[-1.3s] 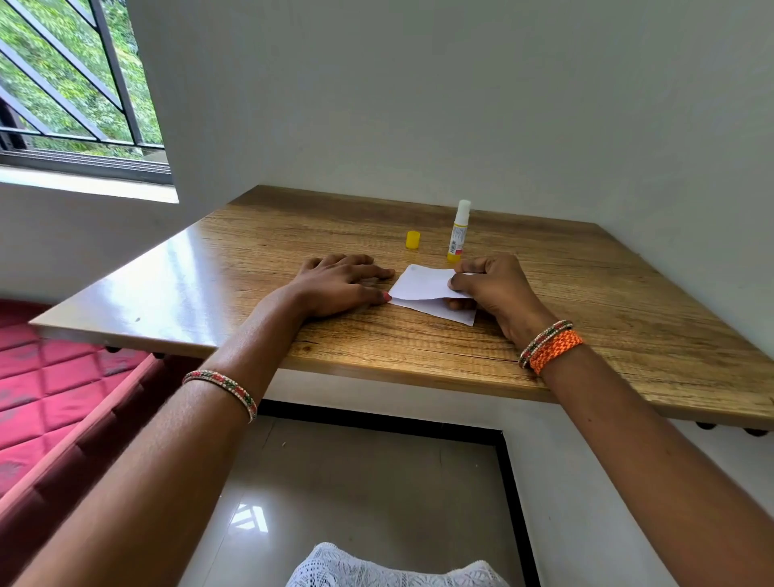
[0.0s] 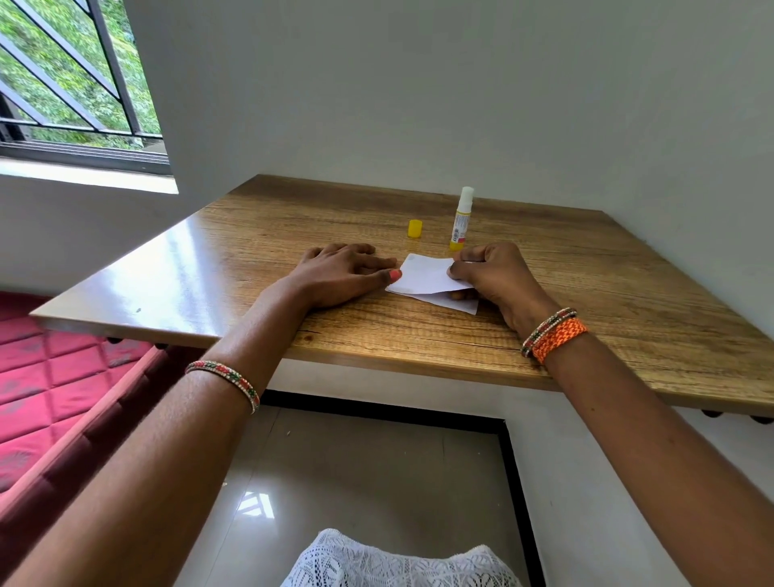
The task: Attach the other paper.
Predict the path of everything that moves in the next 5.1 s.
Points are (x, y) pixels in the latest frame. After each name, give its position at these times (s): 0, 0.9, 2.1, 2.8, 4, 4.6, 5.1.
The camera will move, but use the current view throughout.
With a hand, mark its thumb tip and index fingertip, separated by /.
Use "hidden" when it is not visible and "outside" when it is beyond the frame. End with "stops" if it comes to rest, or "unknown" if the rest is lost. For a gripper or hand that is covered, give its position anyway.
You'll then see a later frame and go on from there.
white paper sheet: (428, 275) (433, 280) (425, 277) (450, 281) (449, 282) (535, 277) (541, 257)
left hand: (399, 272)/(396, 259) (399, 278)/(407, 261) (397, 278)/(405, 260) (436, 279)/(439, 255) (408, 268)/(404, 251) (420, 275)/(407, 253) (415, 267)/(407, 255)
right hand: (448, 271)/(447, 267) (449, 274)/(457, 262) (436, 277)/(457, 258) (445, 312)/(460, 281) (464, 286)/(467, 267) (491, 287)/(504, 280) (541, 267)/(544, 268)

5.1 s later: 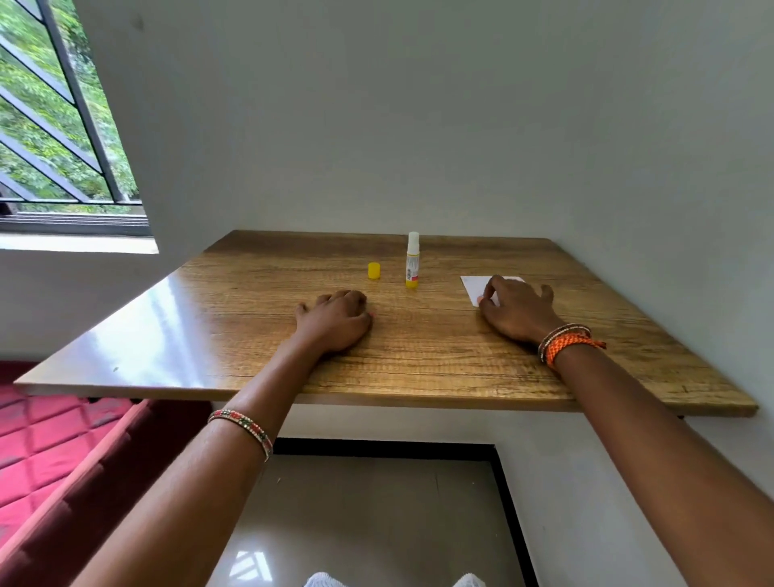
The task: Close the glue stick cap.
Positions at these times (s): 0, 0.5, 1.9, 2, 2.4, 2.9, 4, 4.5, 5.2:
white paper sheet: (483, 288) (507, 291) stops
white glue stick: (412, 260) (421, 235) (392, 203) (387, 203) (387, 216) (392, 213) (394, 209) (391, 209) (391, 203)
left hand: (369, 307)/(365, 296) (418, 238)/(416, 236) (397, 212)/(410, 213) (400, 210)/(403, 215) (384, 202)/(406, 210) (401, 210)/(406, 213) (407, 207)/(411, 207) (405, 207)/(408, 211) (412, 208)/(412, 205)
right hand: (482, 297)/(488, 297) (413, 245)/(405, 245) (395, 223)/(404, 229) (394, 223)/(409, 230) (400, 229)/(401, 234) (397, 234)/(411, 231) (414, 217)/(405, 227) (400, 226)/(408, 225) (406, 214)/(410, 219)

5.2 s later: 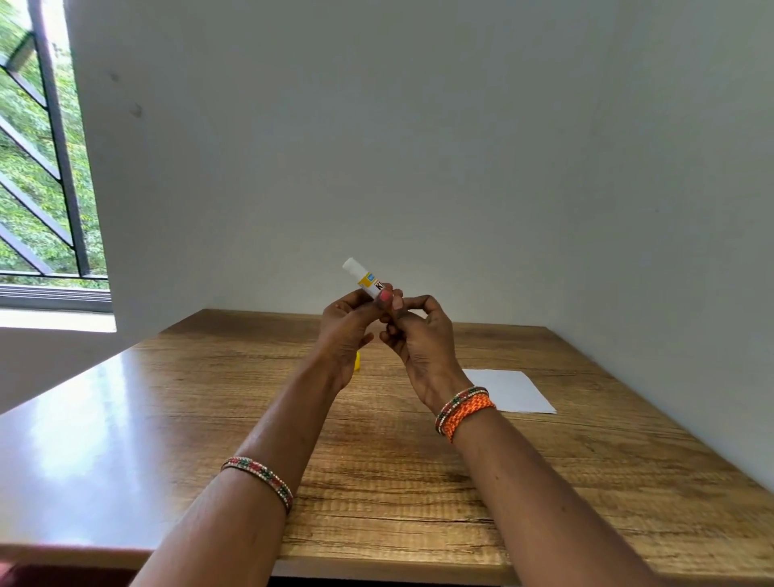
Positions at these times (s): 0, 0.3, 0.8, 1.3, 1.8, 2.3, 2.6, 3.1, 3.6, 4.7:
white glue stick: (371, 284) (375, 288) (375, 290) (376, 292) (372, 294) (370, 296) (377, 285) (365, 287) (326, 314) (337, 307)
yellow glue stick cap: (357, 361) (357, 361) (357, 361) (357, 361) (357, 361) (357, 361) (357, 361) (357, 361) (351, 357) (379, 301)
left hand: (396, 290)/(396, 288) (377, 279)/(385, 276) (374, 282)/(381, 281) (375, 283)/(381, 283) (371, 281)/(369, 291) (370, 282)/(370, 292) (377, 279)/(394, 282) (374, 284)/(380, 290) (326, 317)/(321, 305) (332, 307)/(336, 289)
right hand: (389, 298)/(394, 303) (402, 293)/(386, 304) (407, 297)/(391, 309) (385, 323)/(393, 306) (379, 313)/(394, 310) (384, 314)/(393, 305) (400, 296)/(390, 308) (379, 303)/(388, 305) (342, 361)/(366, 344) (385, 307)/(384, 292)

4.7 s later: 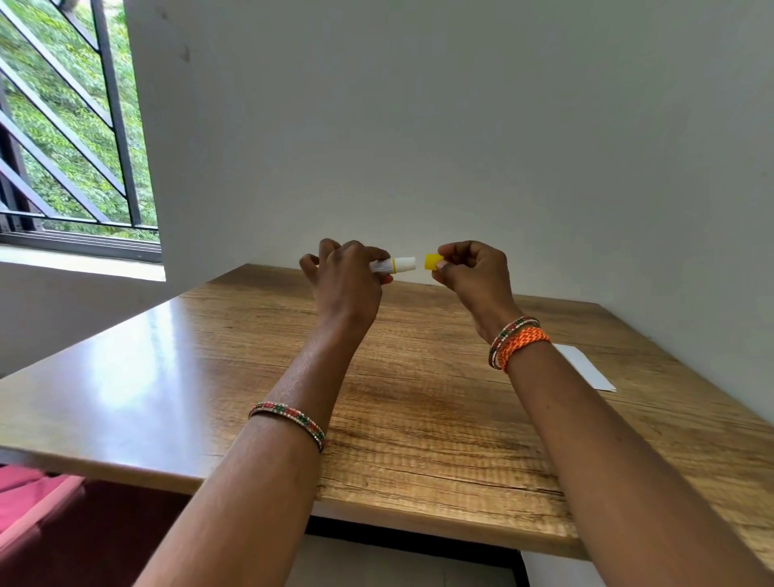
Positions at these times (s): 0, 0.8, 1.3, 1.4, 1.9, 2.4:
white glue stick: (387, 266) (394, 269) (403, 275) (410, 272) (418, 288) (433, 332)
yellow glue stick cap: (433, 261) (420, 266) (428, 276) (434, 272) (438, 283) (438, 310)
left hand: (382, 265)/(386, 247) (398, 268)/(402, 252) (406, 278)/(417, 266) (411, 277)/(425, 270) (416, 294)/(436, 272) (442, 330)/(436, 312)
right hand: (437, 268)/(438, 253) (429, 270)/(430, 256) (437, 277)/(439, 263) (444, 276)/(446, 263) (451, 283)/(450, 280) (547, 369)/(551, 364)

